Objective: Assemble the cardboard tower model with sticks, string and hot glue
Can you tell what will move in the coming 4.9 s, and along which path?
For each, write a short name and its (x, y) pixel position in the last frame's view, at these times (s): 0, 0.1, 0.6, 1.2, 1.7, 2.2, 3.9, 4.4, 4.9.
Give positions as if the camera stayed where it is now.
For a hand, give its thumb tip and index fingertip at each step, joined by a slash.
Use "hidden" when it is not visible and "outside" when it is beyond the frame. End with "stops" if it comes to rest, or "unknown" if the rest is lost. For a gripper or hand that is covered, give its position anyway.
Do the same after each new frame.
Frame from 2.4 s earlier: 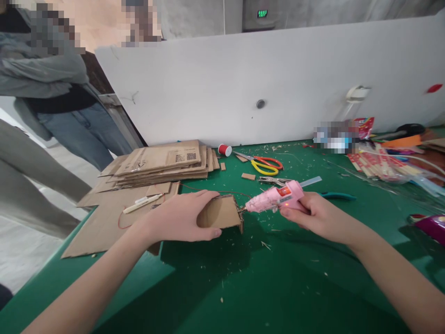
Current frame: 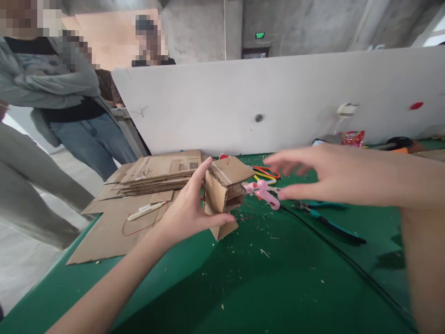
cardboard tower model: (225, 197) (227, 197) (225, 200) (224, 201) (223, 202) (223, 203) (211, 253) (203, 254) (197, 255)
left hand: (230, 220)/(211, 160) (232, 220)/(212, 160) (233, 219)/(212, 162) (233, 219)/(217, 169) (231, 216)/(215, 171) (230, 217)/(215, 171) (191, 236)/(213, 184) unknown

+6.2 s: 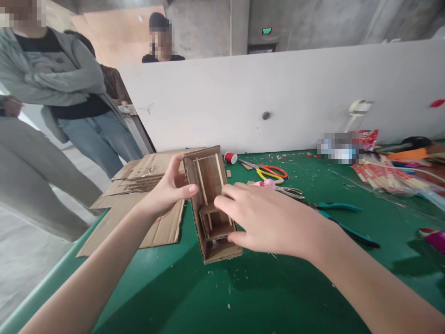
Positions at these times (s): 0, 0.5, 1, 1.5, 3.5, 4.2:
cardboard tower model: (212, 206) (212, 212) (217, 214) (217, 212) (211, 211) (207, 215)
pink hot glue gun: (264, 185) hidden hidden hidden hidden (273, 172)
left hand: (197, 186)/(194, 157) (199, 194)/(198, 161) (207, 209)/(204, 165) (205, 199)/(203, 159) (197, 188)/(198, 161) (193, 191)/(195, 157)
right hand: (233, 229)/(227, 217) (224, 223)/(232, 219) (225, 186)/(238, 198) (228, 182)/(240, 193) unknown

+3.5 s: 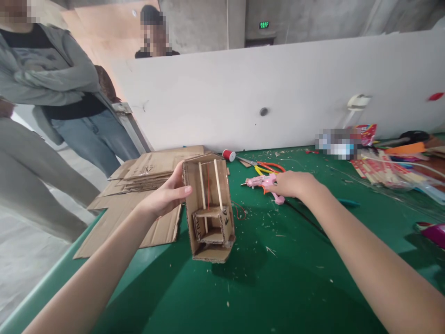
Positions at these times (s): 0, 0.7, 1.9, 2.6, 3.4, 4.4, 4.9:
cardboard tower model: (209, 209) (205, 213) (214, 215) stops
pink hot glue gun: hidden (271, 168) (274, 186) (275, 185) (278, 184) (278, 184) (259, 185)
left hand: (194, 186)/(195, 159) (190, 189)/(191, 155) (206, 188)/(208, 161) (207, 192)/(208, 162) (206, 191)/(208, 162) (205, 192)/(207, 163) (202, 191)/(201, 164)

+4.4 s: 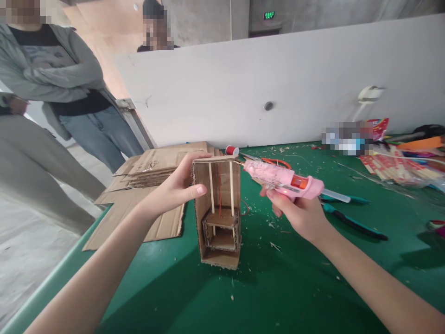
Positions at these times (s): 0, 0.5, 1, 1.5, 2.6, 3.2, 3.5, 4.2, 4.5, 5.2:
cardboard tower model: (218, 212) (216, 210) (216, 212) (215, 212) (195, 214) (194, 214) (193, 214) (196, 216) (196, 218) (211, 214)
pink hot glue gun: (284, 179) (263, 181) (263, 183) stops
left hand: (208, 187)/(210, 158) (206, 186)/(204, 159) (209, 187)/(206, 160) (205, 184)/(205, 159) (195, 186)/(190, 163) (199, 191)/(195, 163) (193, 178)/(195, 162) (184, 164)/(204, 161) (188, 168)/(204, 159) (186, 185)/(201, 164)
right hand: (267, 191)/(265, 195) (261, 187)/(262, 192) (270, 197)/(289, 208) (251, 176)/(245, 159) (207, 186)/(214, 170) (208, 185)/(208, 159) (207, 186)/(210, 155) (217, 168)/(220, 154) (208, 204)/(208, 199) (225, 203)/(227, 187)

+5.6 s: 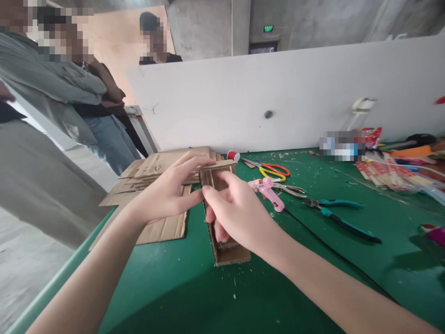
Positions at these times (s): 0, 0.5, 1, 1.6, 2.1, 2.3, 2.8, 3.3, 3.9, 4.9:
left hand: (206, 188)/(218, 165) (205, 183)/(219, 163) (207, 182)/(219, 164) (208, 184)/(222, 164) (210, 186)/(219, 163) (210, 186)/(218, 164) (212, 188)/(218, 163) (211, 189)/(217, 163) (212, 186)/(219, 163) (215, 186)/(222, 162)
right hand: (205, 187)/(203, 178) (203, 176)/(200, 173) (202, 178)/(201, 172) (203, 178)/(203, 172) (203, 179)/(203, 174) (203, 179)/(203, 175) (204, 179)/(204, 174) (204, 179)/(204, 175) (203, 178)/(202, 176) (243, 183)/(245, 187)

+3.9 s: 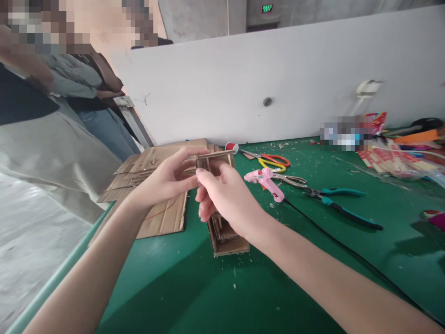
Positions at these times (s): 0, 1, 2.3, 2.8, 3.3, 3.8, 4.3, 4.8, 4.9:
cardboard tower model: (222, 204) (225, 203) (223, 202) (220, 198) (217, 196) (222, 204) stops
pink hot glue gun: (264, 179) (264, 179) (264, 179) (264, 179) (261, 176) (254, 156) (227, 160) stops
left hand: (206, 178)/(213, 153) (209, 177)/(216, 151) (208, 173)/(215, 150) (202, 165)/(206, 150) (198, 166)/(199, 154) (203, 168)/(203, 164) (205, 169)/(205, 165) (206, 169)/(203, 165) (206, 169)/(201, 165)
right hand: (196, 169)/(196, 168) (240, 174)/(242, 177) (221, 195)/(209, 184) (265, 170)/(270, 172) (269, 188)/(269, 188) (254, 175)/(255, 181) (233, 177)/(242, 186) stops

